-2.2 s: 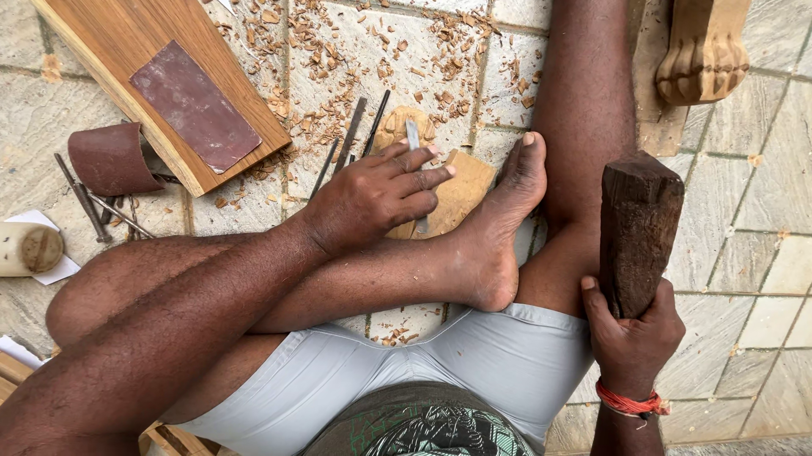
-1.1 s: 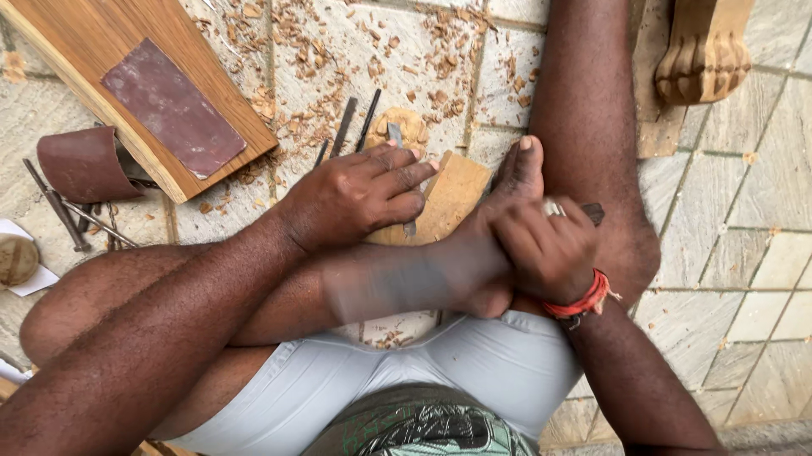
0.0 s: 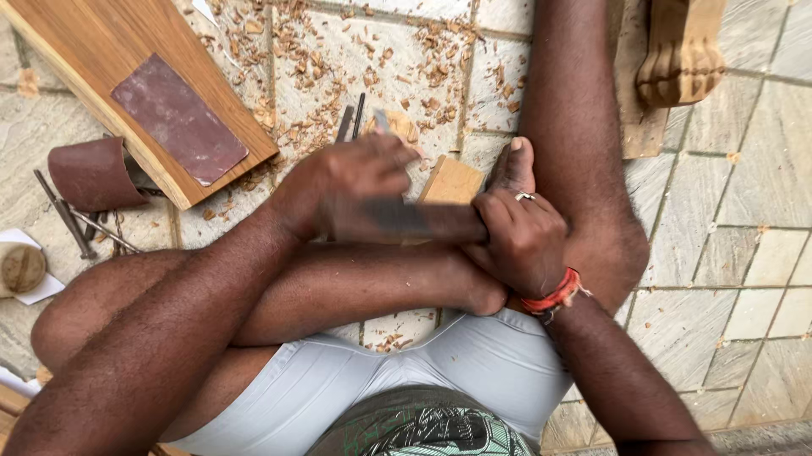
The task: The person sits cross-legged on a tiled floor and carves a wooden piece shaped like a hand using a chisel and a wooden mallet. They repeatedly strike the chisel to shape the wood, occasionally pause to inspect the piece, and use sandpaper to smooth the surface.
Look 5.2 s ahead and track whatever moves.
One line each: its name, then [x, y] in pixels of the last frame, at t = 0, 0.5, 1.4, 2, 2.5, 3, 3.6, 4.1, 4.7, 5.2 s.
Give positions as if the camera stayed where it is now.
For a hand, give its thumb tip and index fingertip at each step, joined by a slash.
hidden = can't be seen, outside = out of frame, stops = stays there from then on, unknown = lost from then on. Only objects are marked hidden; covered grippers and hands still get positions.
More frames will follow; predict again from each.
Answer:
dark wooden mallet: [438, 222] [433, 276] [415, 269] [471, 315] [495, 232] [497, 236] [492, 218] [485, 280] [451, 282] [433, 252]
flat silver chisel: [384, 158] [383, 174] [384, 162] [420, 184] [411, 177] [413, 175] [403, 159] [400, 187] [400, 178] [403, 177]
left hand: [393, 177]/[397, 174] [386, 195]/[386, 197] [399, 176]/[397, 178] [430, 211]/[421, 207] [430, 206]/[419, 199] [422, 205]/[417, 199] [412, 173]/[420, 168] [400, 220]/[403, 212] [402, 203]/[403, 202] [393, 204]/[403, 199]
right hand: [468, 226]/[484, 208] [472, 240]/[479, 222] [453, 242]/[462, 221] [479, 242]/[503, 231] [520, 210]/[534, 199] [524, 200]/[529, 191] [524, 212]/[535, 196] [506, 222]/[515, 213] [479, 241]/[482, 217] [468, 254]/[479, 220]

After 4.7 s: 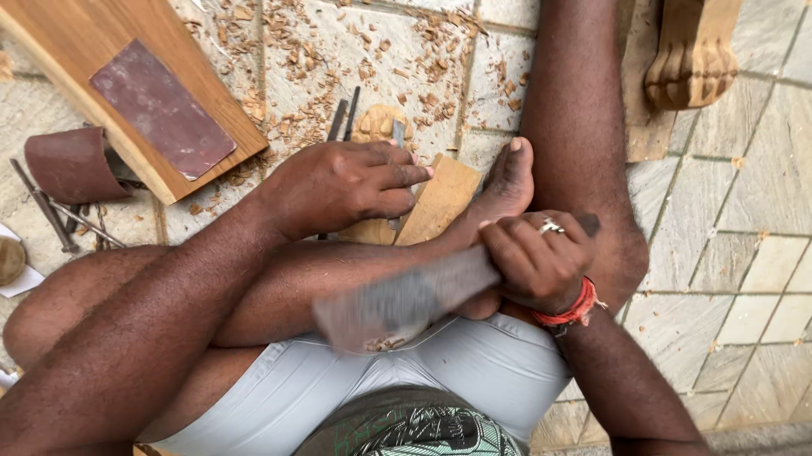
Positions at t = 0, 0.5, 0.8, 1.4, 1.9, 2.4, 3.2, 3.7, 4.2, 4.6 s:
dark wooden mallet: [444, 284] [427, 252] [428, 231] [644, 136] [643, 133] [630, 136] [589, 122] [597, 111] [617, 109] [620, 103]
flat silver chisel: [396, 175] [399, 174] [394, 149] [316, 118] [314, 98] [306, 86] stops
narrow dark chisel: [333, 184] [333, 184] [333, 184] [333, 184] [333, 184] [367, 150] [431, 85] stops
left hand: [396, 201]/[397, 200] [386, 202]/[398, 196] [401, 176]/[408, 168] [331, 123]/[324, 93] [347, 188]/[324, 189] [330, 179]/[309, 179] [438, 100]/[437, 76] [436, 95]/[433, 86] stops
right hand: [473, 243]/[477, 218] [462, 255]/[475, 221] [478, 230]/[480, 209] [625, 150]/[611, 125] [605, 156]/[609, 130] [583, 177]/[601, 139] [565, 174]/[591, 102] [584, 155]/[599, 76] [594, 150]/[624, 71] [587, 146]/[631, 64]

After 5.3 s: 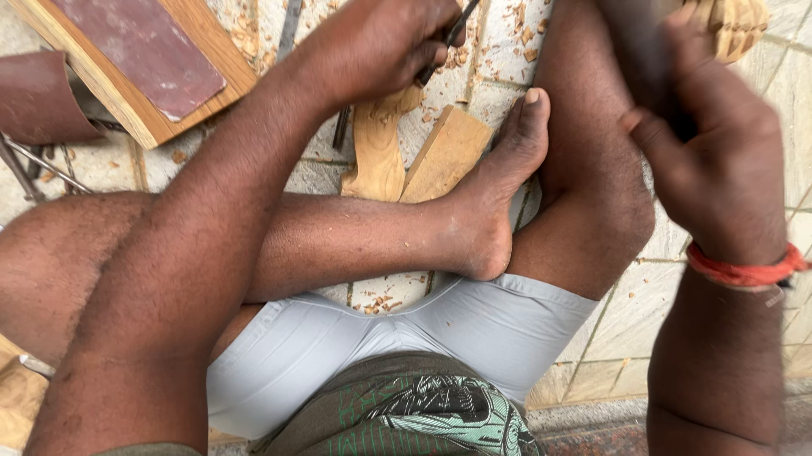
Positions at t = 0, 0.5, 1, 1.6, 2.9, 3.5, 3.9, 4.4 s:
dark wooden mallet: [644, 51] [650, 50] [609, 56] [652, 101] [740, 180] [772, 214] [692, 156] [641, 38]
narrow dark chisel: [448, 38] [445, 39] [449, 41] [444, 38] [322, 68] [324, 67] [392, 10] [413, 25]
left hand: [448, 56]/[449, 34] [448, 58]/[447, 31] [445, 60]/[439, 32] [446, 69]/[442, 19] [334, 100]/[321, 88] [348, 91]/[342, 76] [398, 20]/[401, 1] [421, 21]/[419, 11]
right hand: [624, 127]/[676, 30] [631, 119]/[692, 24] [623, 122]/[664, 34] [611, 174]/[640, 118] [637, 257]/[655, 224] [664, 259]/[672, 236] [604, 250]/[631, 205] [609, 55]/[624, 7]

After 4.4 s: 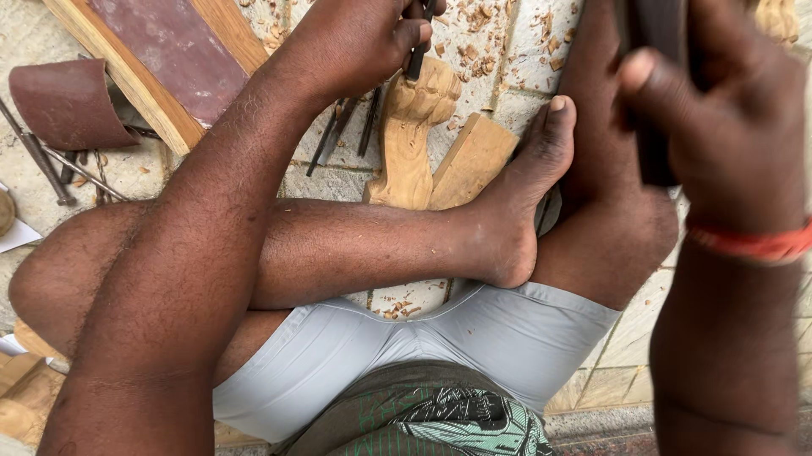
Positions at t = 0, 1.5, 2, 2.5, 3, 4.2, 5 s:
dark wooden mallet: [657, 51] [660, 29] [639, 29] [651, 23] [592, 41] [600, 49] [647, 53]
narrow dark chisel: [420, 32] [406, 26] [418, 33] [414, 37] [407, 43] [410, 49] [410, 52]
left hand: [429, 28]/[426, 17] [405, 13]/[410, 12] [423, 33]/[424, 24] [417, 31]/[422, 23] [413, 55]/[414, 37] [406, 49]/[400, 42] [407, 56]/[402, 42]
right hand: [625, 68]/[639, 18] [647, 39]/outside [610, 63]/outside [618, 43]/[623, 18] [593, 95]/[609, 12] [594, 85]/[604, 55] [593, 74]/[598, 29]

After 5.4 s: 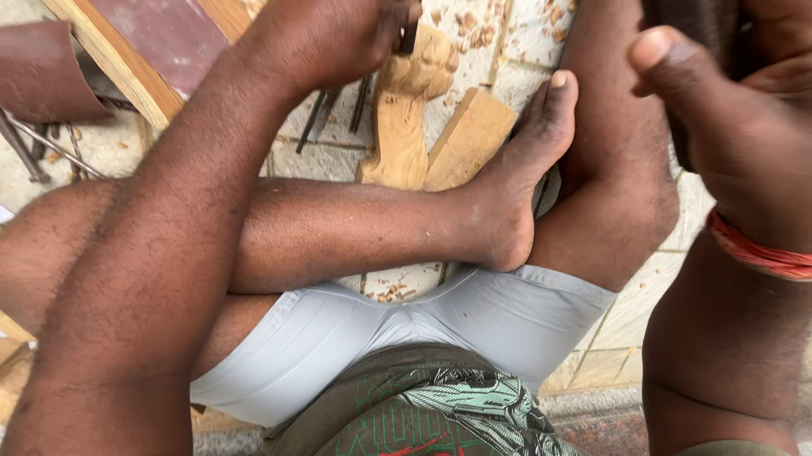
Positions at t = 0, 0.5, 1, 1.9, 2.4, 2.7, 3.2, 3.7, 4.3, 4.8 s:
dark wooden mallet: [685, 23] [601, 34] [594, 37] [710, 189] [756, 198] [759, 194] [760, 204] [775, 196] [703, 68] outside
narrow dark chisel: [410, 20] [413, 20] [410, 13] [365, 90] [348, 34] outside outside outside outside outside
left hand: [410, 19]/[403, 9] [412, 22]/outside [410, 30]/outside [385, 80]/[371, 72] [374, 46]/[353, 37] outside [322, 129]/[307, 122] outside [441, 6]/outside [434, 7]/outside
right hand: [629, 44]/outside [583, 95]/[616, 37] [570, 115]/outside [629, 269]/[671, 243] [651, 273]/[666, 254] [651, 271]/[658, 257] [653, 276]/[659, 263] [656, 274]/[660, 261] [678, 156]/[738, 65] [666, 22]/[655, 6]

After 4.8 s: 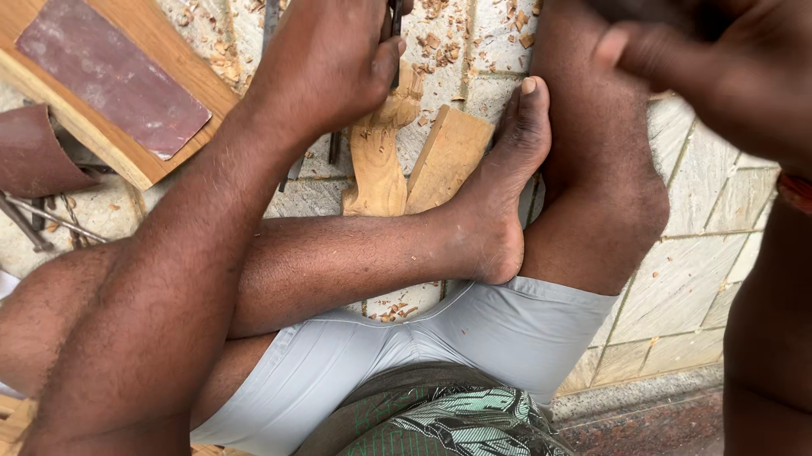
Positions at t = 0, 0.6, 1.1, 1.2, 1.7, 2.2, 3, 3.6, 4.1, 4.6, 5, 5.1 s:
dark wooden mallet: [660, 13] [746, 46] [614, 40] [600, 46] [664, 59] [661, 48] [587, 54] [597, 56] [630, 85] [685, 163] [664, 145] [497, 112]
narrow dark chisel: [395, 35] [402, 38] [400, 39] [401, 39] [403, 39] [401, 47] [398, 50] [404, 53] [399, 66] [400, 53] [411, 55] [403, 68]
left hand: [394, 47]/[387, 18] [399, 48]/[382, 35] [404, 54]/[396, 16] [403, 61]/[398, 8] [403, 49]/[394, 36] [403, 53]/[393, 36] [405, 57]/[400, 31] [403, 61]/[402, 35] [395, 85]/[391, 44] [400, 81]/[390, 35] [399, 89]/[392, 40] [398, 85]/[394, 44]
right hand: [619, 47]/[609, 29] [651, 45]/[640, 52] [588, 87]/[598, 49] [593, 89]/[602, 45] [635, 88]/[631, 20] [626, 82]/[632, 55] [577, 93]/[580, 12] [572, 101]/[589, 11] [617, 141]/[670, 17] [655, 274]/[701, 221] [585, 263]/[694, 185] [523, 239]/[606, 159]

